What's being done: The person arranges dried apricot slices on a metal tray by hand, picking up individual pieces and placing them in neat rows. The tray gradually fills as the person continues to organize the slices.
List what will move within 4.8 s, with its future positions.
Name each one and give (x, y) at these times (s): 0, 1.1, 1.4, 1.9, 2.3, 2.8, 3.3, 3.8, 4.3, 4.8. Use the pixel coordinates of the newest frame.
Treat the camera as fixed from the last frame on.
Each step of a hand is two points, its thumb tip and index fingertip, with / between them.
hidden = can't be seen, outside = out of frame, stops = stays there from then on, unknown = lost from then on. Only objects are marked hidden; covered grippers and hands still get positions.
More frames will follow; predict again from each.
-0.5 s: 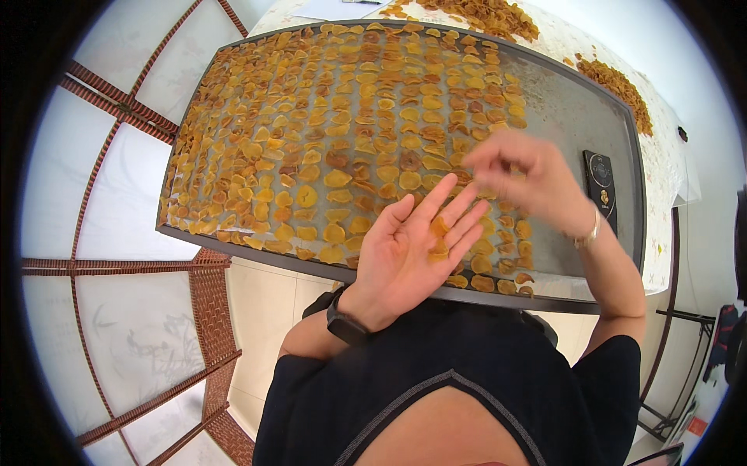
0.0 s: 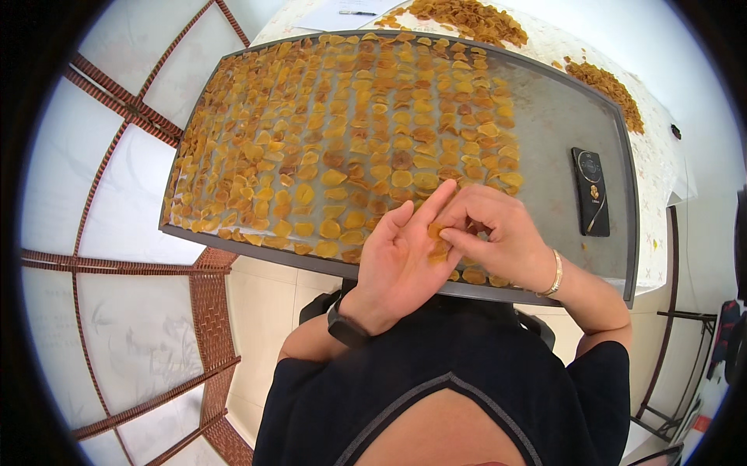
dried apricot slice: (437, 231) (497, 76) stops
dried apricot slice: (438, 255) (424, 213) (427, 215) (437, 227) (460, 241) (464, 252) (488, 174) (455, 249) (456, 251) (510, 93)
left hand: (411, 205)/(456, 186) (423, 212)/(451, 196) (424, 210)/(451, 196) (440, 223)/(461, 204) (462, 252)/(493, 251) (460, 265)/(480, 294) (383, 223)/(404, 253) (361, 214)/(380, 242) stops
right hand: (452, 233)/(454, 225) (499, 75)/(499, 73) (501, 77)/(500, 75) (499, 77)/(494, 69) (474, 235)/(460, 222) (481, 257)/(470, 241) (496, 174)/(492, 172) (468, 250)/(463, 240) (470, 259)/(465, 245) (515, 103)/(517, 97)

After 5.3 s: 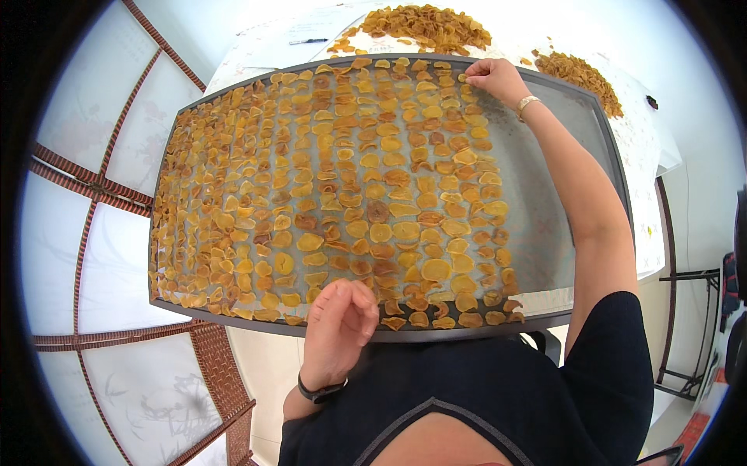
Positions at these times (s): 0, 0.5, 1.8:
left hand: (338, 285)/(359, 307) (315, 355)/(332, 356) (334, 401)/(301, 377)
right hand: (467, 80)/(469, 76) (541, 111)/(536, 97) (528, 384)/(545, 379)

